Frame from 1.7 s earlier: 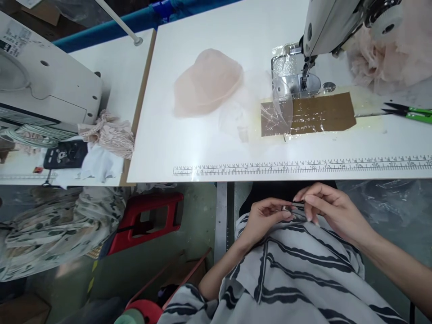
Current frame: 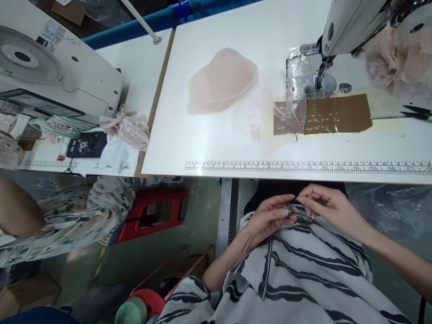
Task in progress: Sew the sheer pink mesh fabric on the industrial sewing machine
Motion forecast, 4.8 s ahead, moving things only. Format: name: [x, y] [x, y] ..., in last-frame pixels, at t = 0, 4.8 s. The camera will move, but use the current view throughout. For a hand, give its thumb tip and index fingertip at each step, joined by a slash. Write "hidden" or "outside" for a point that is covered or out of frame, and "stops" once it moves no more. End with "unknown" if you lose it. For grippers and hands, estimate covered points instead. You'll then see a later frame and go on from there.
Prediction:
right hand: [299, 199]/[299, 205] [341, 141]/[339, 146]

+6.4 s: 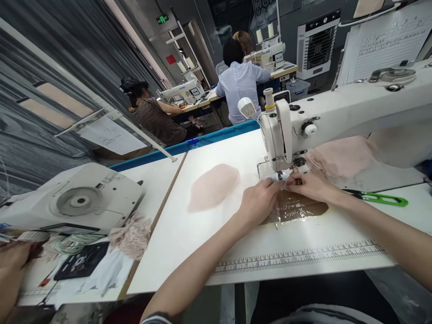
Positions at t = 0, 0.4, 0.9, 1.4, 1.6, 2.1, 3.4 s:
left hand: [274, 189]/[282, 183] [283, 194]/[282, 183] [282, 199]/[280, 193] [286, 200]/[281, 193] stops
right hand: [287, 186]/[288, 190] [288, 176]/[290, 180] [284, 168]/[293, 174] [288, 168]/[293, 171] [289, 168]/[292, 169] [293, 167]/[293, 167] [300, 158]/[303, 160]

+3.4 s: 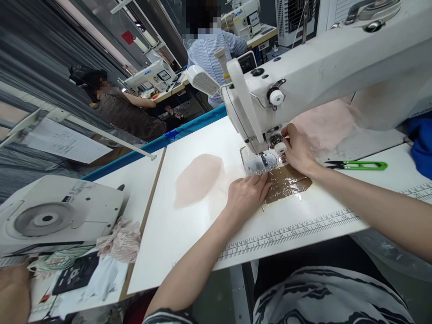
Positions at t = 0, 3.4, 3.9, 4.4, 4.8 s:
sheer pink mesh piece: [228, 184] [254, 189] [249, 185] [267, 206] [270, 206]
left hand: [269, 183]/[266, 175] [253, 178]/[248, 187] [242, 165]/[243, 178] [265, 223]/[268, 215] [248, 188]/[243, 183]

